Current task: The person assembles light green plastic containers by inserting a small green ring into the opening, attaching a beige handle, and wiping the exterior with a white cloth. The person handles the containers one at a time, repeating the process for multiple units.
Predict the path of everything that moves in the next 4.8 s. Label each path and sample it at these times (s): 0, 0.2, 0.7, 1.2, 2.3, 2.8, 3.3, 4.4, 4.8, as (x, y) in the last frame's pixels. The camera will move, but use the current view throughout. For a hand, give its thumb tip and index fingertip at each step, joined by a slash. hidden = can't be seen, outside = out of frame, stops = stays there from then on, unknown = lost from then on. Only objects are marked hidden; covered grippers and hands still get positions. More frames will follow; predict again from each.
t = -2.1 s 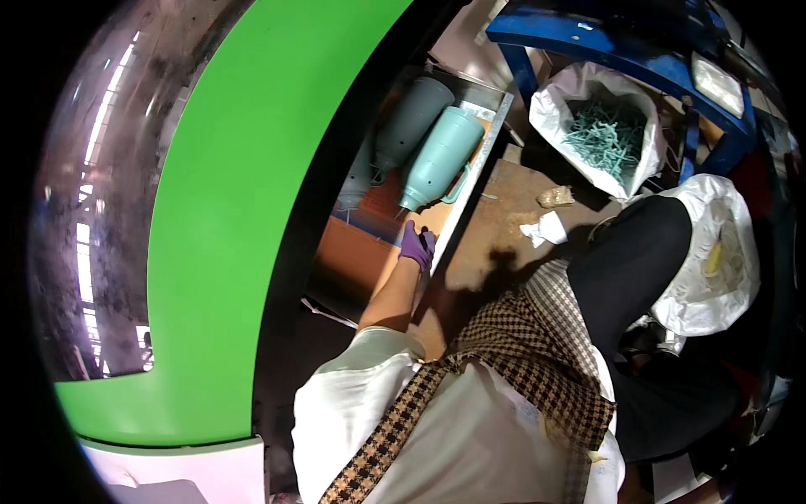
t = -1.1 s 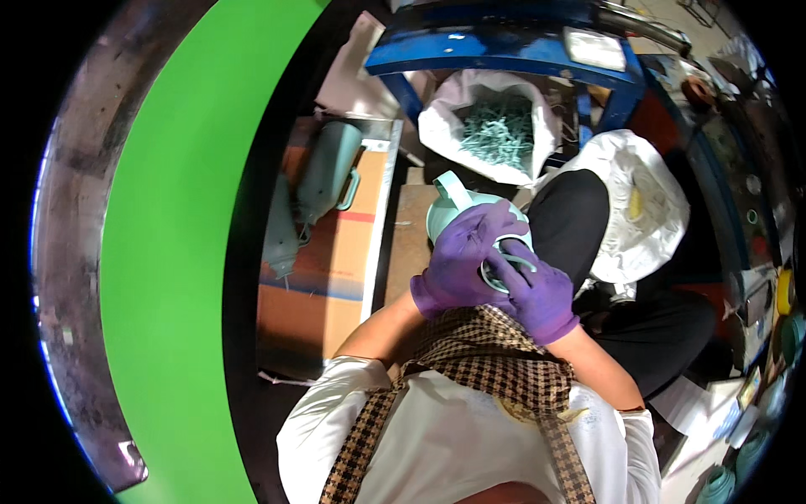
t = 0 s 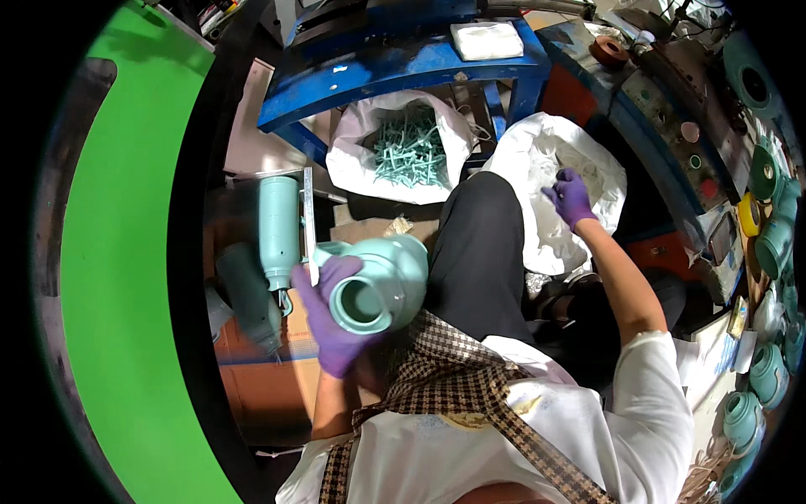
light green plastic flask shell: (380, 280) (407, 261) (396, 194) (423, 202) (478, 196) (482, 193) (491, 191) (484, 191) (483, 192)
left hand: (387, 307)/(301, 255) (425, 291)/(391, 232) (439, 265)/(419, 191) (468, 283)/(473, 222) (473, 360)/(499, 318) (492, 349)/(518, 310) (498, 346)/(525, 311) (498, 342)/(527, 314) (498, 339)/(528, 314)
right hand: (546, 189)/(557, 190) (541, 210)/(541, 211) (418, 261)/(423, 257) (425, 278)/(430, 263) (708, 364)/(709, 366) stops

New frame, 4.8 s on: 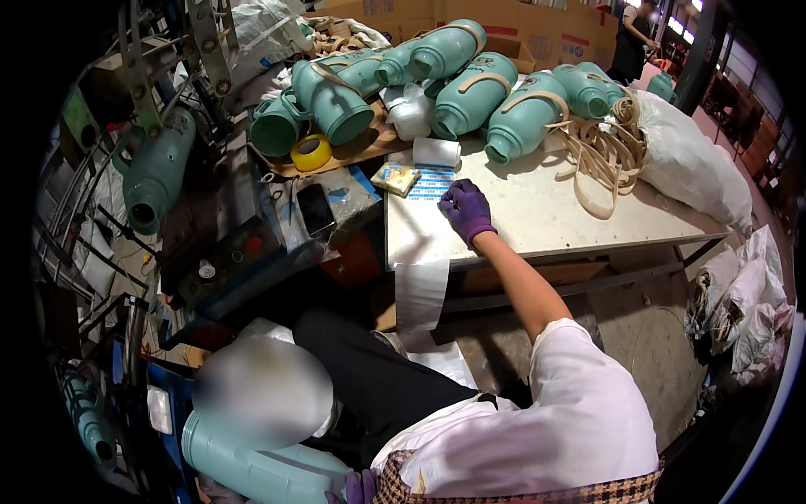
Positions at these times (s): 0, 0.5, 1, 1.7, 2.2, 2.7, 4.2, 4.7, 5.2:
light green plastic flask shell: (263, 466) (262, 460) (263, 459) (264, 460) (264, 461) hidden (262, 480) outside hidden
light green plastic flask shell: (91, 420) (91, 420) (91, 420) (91, 420) (91, 420) (91, 420) (91, 420) (91, 420) (168, 474)
small blue and white sticker: hidden hidden hidden hidden hidden hidden (232, 436) outside hidden
right hand: (444, 203)/(447, 199) (445, 203)/(449, 198) (445, 202)/(448, 198) (446, 197)/(450, 193) (445, 196)/(449, 191) (443, 197)/(447, 193) (234, 440)/(221, 423) (201, 492)/(180, 475) (220, 470)/(206, 463)

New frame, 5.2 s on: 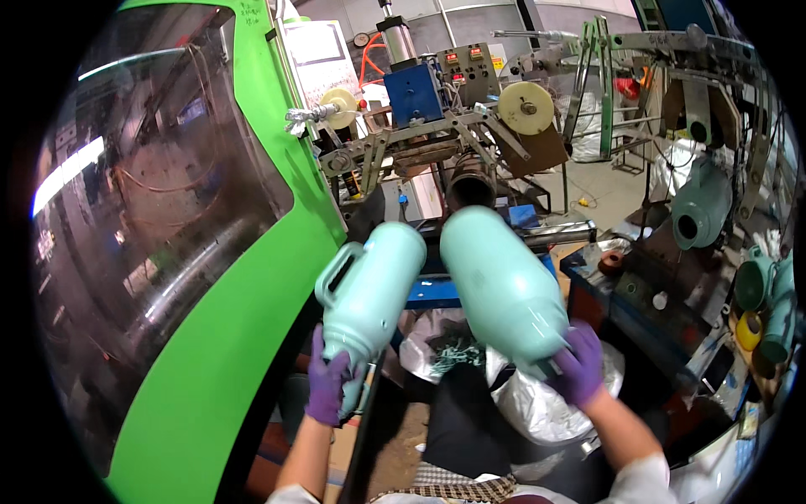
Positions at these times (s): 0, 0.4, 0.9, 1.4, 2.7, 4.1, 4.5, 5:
light green plastic flask shell: (374, 290) (480, 191) (490, 186) stops
light green plastic flask shell: (504, 290) (531, 438) (560, 419) (506, 406) (726, 216) (715, 218) stops
light green plastic flask shell: (700, 204) (700, 204) (700, 204) (700, 204) (601, 488) (543, 397) (563, 423) (550, 424)
beige curved handle: hidden hidden hidden hidden hidden hidden (760, 362) (599, 302)
left hand: (353, 350)/(330, 323) (483, 235)/(493, 195) (594, 319)/(622, 259) (435, 378)/(470, 333) (709, 261)/(714, 233) (581, 320)/(586, 334) (601, 339)/(616, 340) (573, 351)/(580, 345)
right hand: (538, 355)/(550, 345) (589, 448)/(609, 442) (590, 413)/(618, 393) (692, 254)/(721, 218) outside/(668, 466) unknown

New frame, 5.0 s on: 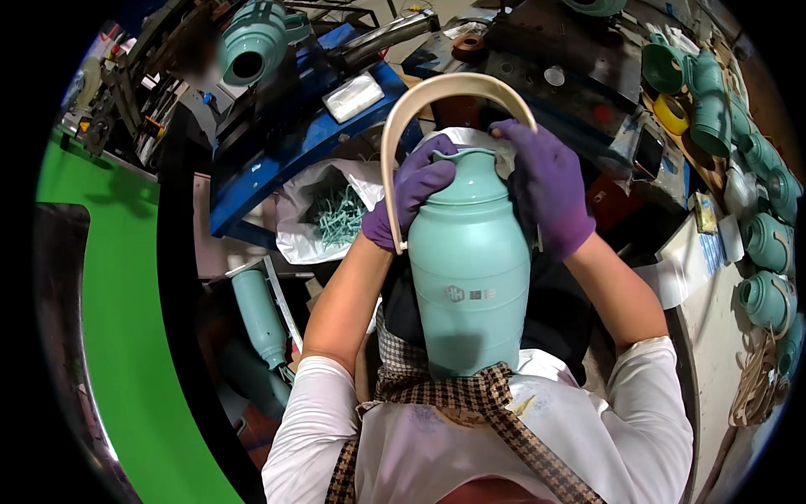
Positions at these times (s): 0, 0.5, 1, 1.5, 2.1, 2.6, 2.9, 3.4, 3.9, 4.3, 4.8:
light green plastic flask shell: (469, 267) (492, 261) (500, 275) (718, 234) hidden hidden hidden hidden hidden hidden hidden
light green plastic flask shell: (258, 315) (258, 315) (258, 315) (258, 315) (258, 315) (259, 306) (254, 318) (287, 354) (321, 292) (284, 248) (298, 319)
beige curved handle: (458, 86) (526, 79) (615, 128) (720, 227) hidden hidden hidden hidden hidden hidden hidden
small translucent plastic ring: hidden hidden hidden hidden hidden hidden hidden hidden hidden (472, 169) (456, 176)
left hand: (450, 172)/(455, 160) (444, 130)/(483, 111) (498, 242)/(513, 200) (460, 289)/(477, 277) (307, 344)/(314, 341) (269, 353)/(289, 346) (257, 347)/(270, 348) (375, 341)/(327, 309) (411, 298)/(396, 263) (330, 273)/(237, 248) (377, 324)/(316, 282)
right hand: (512, 138)/(500, 124) (570, 155)/(555, 131) (587, 153)/(530, 145) (749, 327)/(751, 299) (645, 202)/(642, 175) (430, 345)/(393, 319) (405, 380)/(361, 367) (379, 365)/(356, 338) (411, 327)/(398, 300) (476, 191)/(468, 177) (459, 192)/(466, 186)

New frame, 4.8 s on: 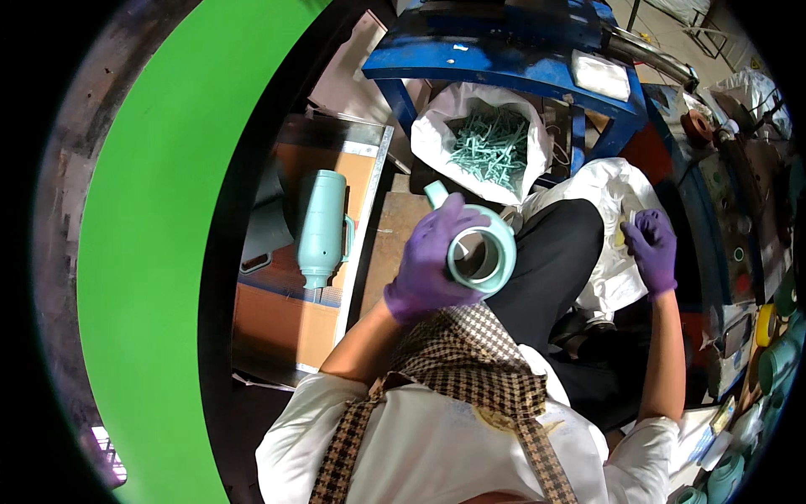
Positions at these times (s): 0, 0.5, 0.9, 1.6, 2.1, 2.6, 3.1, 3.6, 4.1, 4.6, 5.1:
light green plastic flask shell: (479, 247) (493, 254) (559, 254) (569, 257) (547, 240) (583, 244) (561, 243) (583, 264) (641, 307) (613, 283) (611, 274)
small translucent plastic ring: (628, 219) hidden hidden (576, 305) hidden hidden hidden hidden hidden hidden hidden
left hand: (486, 286)/(472, 205) (526, 314)/(548, 237) (517, 290)/(553, 226) (553, 293)/(592, 230) (548, 284)/(600, 210) (567, 300)/(590, 248) (538, 293)/(586, 253) (552, 283)/(586, 251) (524, 368)/(543, 377) (511, 362)/(537, 367) (522, 340)/(542, 366)
right hand: (621, 234)/(627, 234) (519, 289)/(517, 283) (511, 277)/(509, 273) (577, 315)/(575, 290) (560, 282)/(555, 263) (541, 288)/(544, 272) (536, 270)/(541, 261) (626, 349)/(633, 336) (643, 441)/(665, 441) (678, 434)/(683, 436) (694, 433)/(700, 429)

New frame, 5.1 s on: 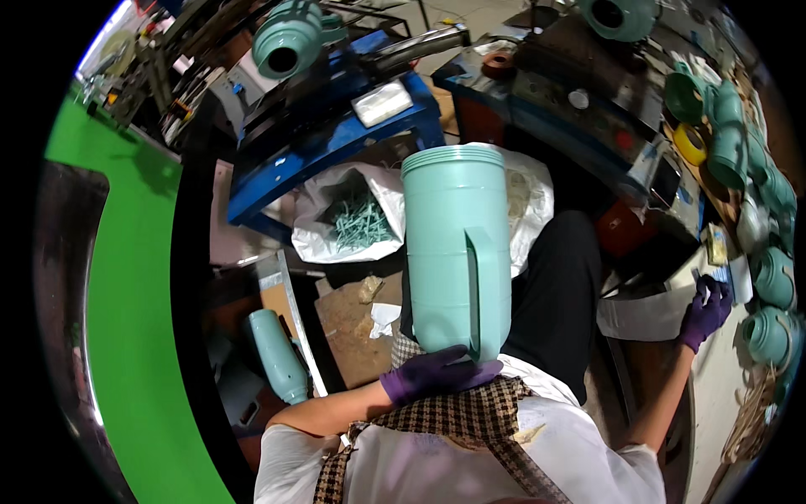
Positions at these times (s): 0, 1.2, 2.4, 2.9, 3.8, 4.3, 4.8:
light green plastic flask shell: (288, 38) (288, 38) (507, 324) (482, 339) (453, 52) (637, 14) (719, 49)
light green plastic flask shell: (616, 15) (616, 15) (616, 15) (616, 15) (608, 250) (573, 323) (571, 328)
light green plastic flask shell: (457, 252) (442, 277) (290, 24) (226, 60) stops
small blue and white sticker: (703, 290) (495, 233) hidden hidden hidden hidden hidden
left hand: (456, 348)/(490, 356) (395, 375)/(357, 312) (296, 77)/(309, 37) (474, 324)/(547, 224) (362, 125)/(353, 96) (603, 33)/(594, 11) (634, 302)/(687, 272)
right hand: (697, 284)/(700, 275) (503, 199)/(516, 187) (598, 333)/(605, 279) (491, 260)/(470, 173) (688, 335)/(695, 302) (634, 371)/(641, 339) (622, 339)/(623, 286)

